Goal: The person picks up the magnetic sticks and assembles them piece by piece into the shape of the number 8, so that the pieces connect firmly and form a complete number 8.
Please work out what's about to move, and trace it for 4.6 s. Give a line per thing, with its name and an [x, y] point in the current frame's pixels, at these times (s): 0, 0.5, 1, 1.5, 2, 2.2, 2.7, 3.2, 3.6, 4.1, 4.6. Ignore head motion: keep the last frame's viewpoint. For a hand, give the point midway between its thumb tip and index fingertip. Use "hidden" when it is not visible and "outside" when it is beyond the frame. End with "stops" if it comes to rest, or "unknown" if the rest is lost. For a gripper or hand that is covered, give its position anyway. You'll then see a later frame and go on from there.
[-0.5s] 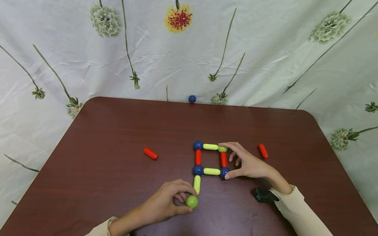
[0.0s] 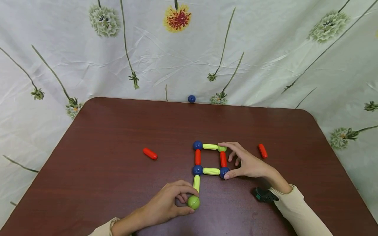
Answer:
red magnetic stick: [263, 151] [263, 151] [263, 151] [263, 151] [263, 151] [263, 151] [263, 151] [263, 151] [261, 149] [261, 151] [254, 157]
left hand: [189, 203] [189, 203] [191, 201] [191, 170] [197, 162] [197, 163] [196, 162] [195, 161] [194, 160] [194, 159] [194, 157]
right hand: [214, 159] [214, 159] [214, 159] [214, 159] [214, 158] [214, 158] [219, 154] [242, 145] [249, 147] [250, 151] [243, 157]

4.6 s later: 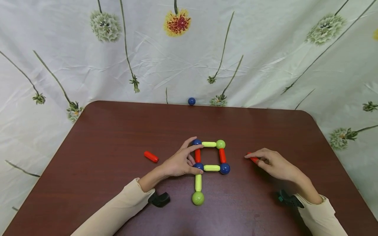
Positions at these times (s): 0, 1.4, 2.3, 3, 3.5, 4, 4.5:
red magnetic stick: [255, 159] [241, 173] [231, 184] [229, 185] stops
right hand: [244, 159] [231, 175] [223, 185] [220, 184] [224, 179] [224, 153] [209, 119]

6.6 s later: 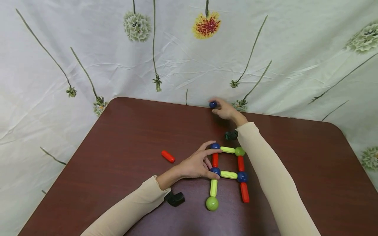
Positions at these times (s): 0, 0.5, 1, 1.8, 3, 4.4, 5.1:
blue magnetic ball: [213, 105] [222, 108] [235, 115] [255, 151] [256, 199] [249, 206] [247, 206]
right hand: [203, 106] [212, 107] [225, 114] [246, 150] [247, 199] [240, 207] [238, 204]

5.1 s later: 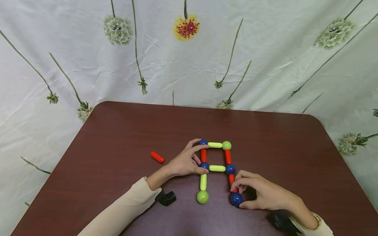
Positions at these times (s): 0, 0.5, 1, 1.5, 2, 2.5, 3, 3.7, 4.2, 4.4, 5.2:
left hand: [201, 159] [201, 159] [201, 159] [201, 159] [200, 158] [192, 151] [171, 157] [155, 159] stops
right hand: [227, 199] [227, 194] [225, 166] [220, 160] stops

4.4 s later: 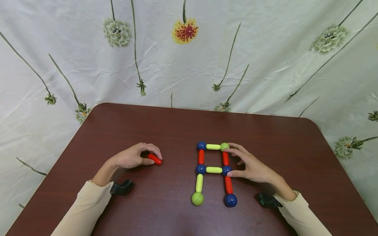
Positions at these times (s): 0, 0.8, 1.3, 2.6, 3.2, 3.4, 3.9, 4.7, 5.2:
red magnetic stick: [155, 159] [156, 158] [163, 161] [196, 181] [208, 192] [211, 194] [215, 196] stops
left hand: [151, 162] [152, 160] [160, 162] [193, 183] [203, 193] [206, 196] [210, 198] stops

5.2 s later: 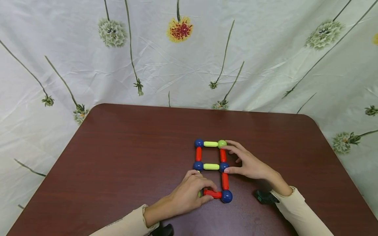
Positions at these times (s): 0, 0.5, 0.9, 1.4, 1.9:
left hand: [208, 196] [206, 197] [205, 197] [194, 178] [192, 171]

